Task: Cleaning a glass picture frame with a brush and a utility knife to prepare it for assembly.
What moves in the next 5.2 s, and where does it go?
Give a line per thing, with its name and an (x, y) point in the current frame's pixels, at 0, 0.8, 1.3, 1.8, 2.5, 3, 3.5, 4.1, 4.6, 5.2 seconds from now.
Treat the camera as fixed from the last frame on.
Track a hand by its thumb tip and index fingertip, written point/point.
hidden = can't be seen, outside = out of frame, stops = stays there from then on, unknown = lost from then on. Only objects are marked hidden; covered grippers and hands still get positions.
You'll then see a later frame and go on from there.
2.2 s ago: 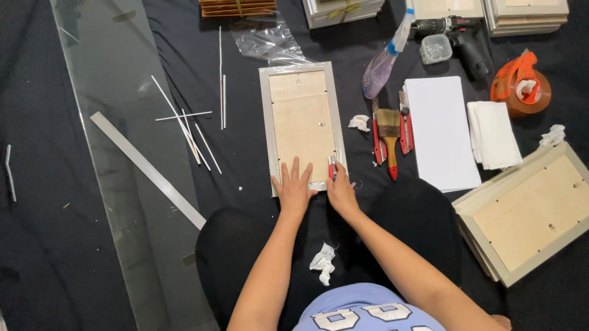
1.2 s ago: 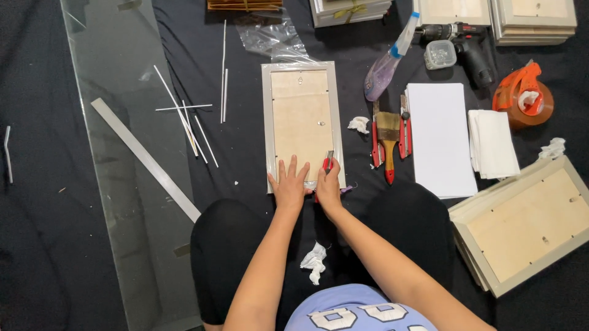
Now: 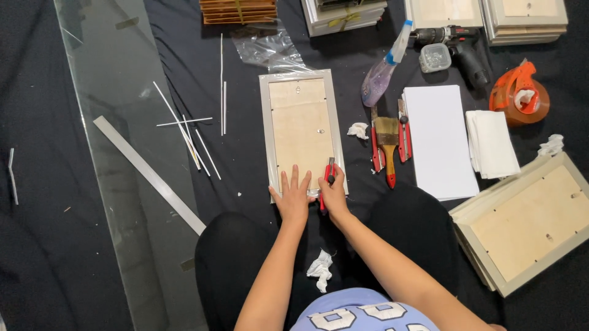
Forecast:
red utility knife with purple cord: (327, 183) (335, 185) (339, 179) (347, 181) (334, 129) (326, 120) (324, 120) (338, 125) (342, 122) (325, 99)
left hand: (313, 198)/(310, 173) (313, 199)/(310, 173) (314, 199)/(312, 173) (314, 198)/(311, 172) (310, 180)/(306, 165) (317, 183)/(294, 150) stops
right hand: (319, 178)/(337, 164) (332, 173)/(338, 164) (334, 176)/(337, 171) (345, 171)/(343, 167) (329, 133)/(334, 119) (324, 125)/(332, 112) (317, 117)/(331, 109) (332, 111)/(336, 107) (339, 109)/(338, 108) (325, 104)/(323, 93)

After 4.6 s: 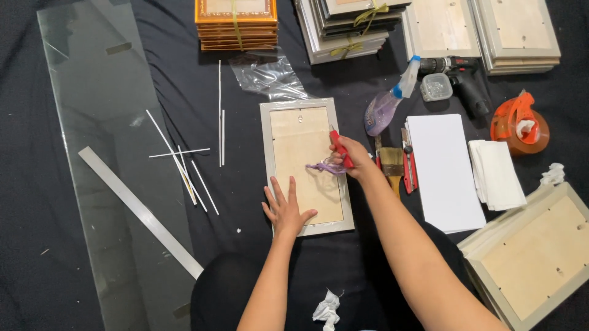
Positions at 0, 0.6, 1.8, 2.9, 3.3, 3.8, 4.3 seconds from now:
red utility knife with purple cord: (341, 149) (322, 125) (311, 117) (314, 99) (300, 142) (291, 136) (292, 136)
right hand: (338, 136)/(335, 134) (323, 130)/(321, 119) (312, 123)/(311, 112) (317, 102)/(314, 97) (299, 148)/(295, 135) (296, 144)/(286, 133) (292, 145)/(285, 132)

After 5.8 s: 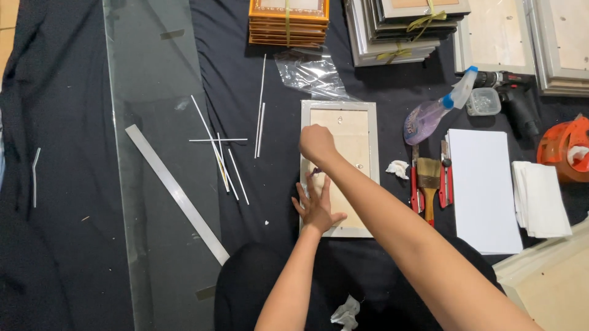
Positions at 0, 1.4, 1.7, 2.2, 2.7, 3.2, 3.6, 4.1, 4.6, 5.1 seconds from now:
red utility knife with purple cord: hidden (330, 201) (331, 200) (330, 197) (318, 194) (324, 199) (329, 203) (346, 209) (384, 188) (381, 188)
left hand: (345, 216)/(326, 178) (310, 205)/(296, 187) (309, 207)/(297, 190) (309, 207)/(296, 188) (309, 205)/(298, 190) (302, 208)/(302, 195) (312, 202)/(301, 192) (313, 201)/(301, 190) (310, 198)/(297, 190) (307, 198)/(297, 188)
right hand: (305, 139)/(308, 144) (333, 209)/(333, 200) (335, 206)/(332, 197) (331, 204)/(329, 194) (325, 202)/(321, 197) (303, 203)/(310, 208) (339, 210)/(336, 199) (359, 219)/(352, 204) (391, 197)/(391, 188) (383, 196)/(385, 189)

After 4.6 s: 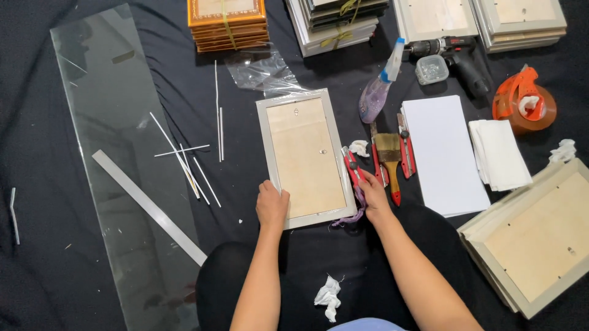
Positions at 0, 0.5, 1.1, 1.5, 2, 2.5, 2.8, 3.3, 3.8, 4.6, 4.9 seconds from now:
red utility knife with purple cord: (354, 172) (353, 172) (349, 169) (346, 163) (348, 162) (348, 163) (348, 166) (349, 167) (350, 167) (343, 171) (356, 161)
left hand: (283, 192)/(270, 187) (281, 193)/(270, 185) (267, 140)/(256, 137) (273, 133)/(259, 134) (268, 134)/(257, 131) (280, 143)/(255, 136) (311, 233)/(312, 206) (316, 212)/(314, 210) (319, 224)/(312, 209) (285, 197)/(267, 181) (291, 196)/(260, 178)
right hand: (362, 179)/(362, 170) (354, 179)/(357, 172) (353, 178)/(351, 176) (354, 178)/(350, 178) (355, 178)/(351, 178) (354, 178)/(350, 177) (353, 177)/(350, 177) (352, 177)/(349, 177) (335, 178)/(354, 174) (338, 178)/(347, 177) (348, 165)/(357, 169)

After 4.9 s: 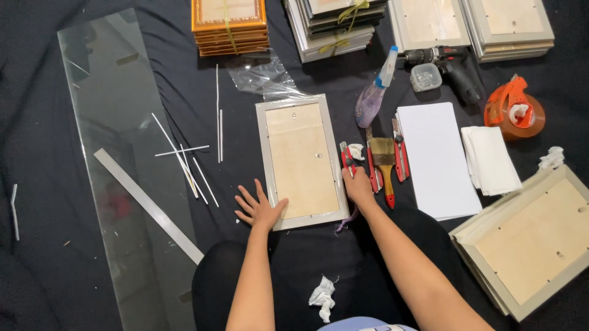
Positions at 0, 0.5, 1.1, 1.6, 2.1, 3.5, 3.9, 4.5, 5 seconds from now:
left hand: (287, 198)/(256, 180) (292, 199)/(257, 180) (293, 200)/(257, 181) (293, 202)/(258, 182) (291, 203)/(256, 183) (288, 201)/(254, 179) (281, 201)/(264, 179) (293, 207)/(275, 188) (292, 208)/(274, 189)
right hand: (343, 168)/(352, 172) (326, 125)/(335, 124) (326, 123)/(334, 121) (313, 108)/(317, 101) (296, 110)/(299, 102) (339, 180)/(342, 172) (337, 189)/(334, 178) (334, 200)/(334, 184) (330, 161)/(326, 154)

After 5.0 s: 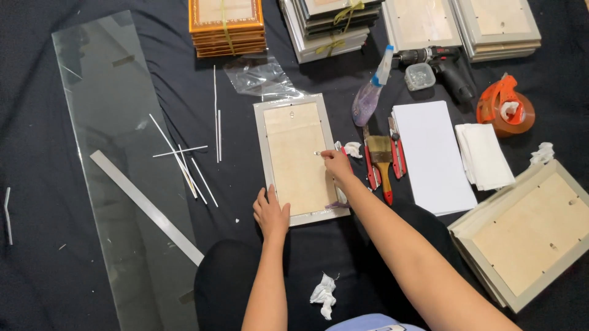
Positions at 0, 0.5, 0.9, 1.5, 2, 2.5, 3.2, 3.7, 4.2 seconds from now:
wooden backing board: (300, 159) (302, 157) (310, 160) (271, 142) (226, 165) (233, 163) (227, 161) stops
paintbrush with red-tipped handle: (382, 165) (382, 165) (382, 165) (382, 165) (382, 165) (382, 163) (366, 148) (278, 115) (273, 117)
left hand: (289, 206)/(271, 187) (288, 204)/(274, 186) (290, 199)/(275, 186) (239, 192)/(231, 185) (202, 217)/(195, 210) (217, 207)/(208, 206) (245, 207)/(228, 208) (244, 210)/(232, 210) (244, 211)/(233, 210)
right hand: (325, 160)/(321, 153) (324, 155)/(323, 150) (333, 186)/(335, 174) (292, 170)/(298, 159) (356, 191)/(353, 189) (389, 173)/(396, 174) (363, 166)/(372, 153) (274, 121)/(279, 117) (277, 122)/(278, 115)

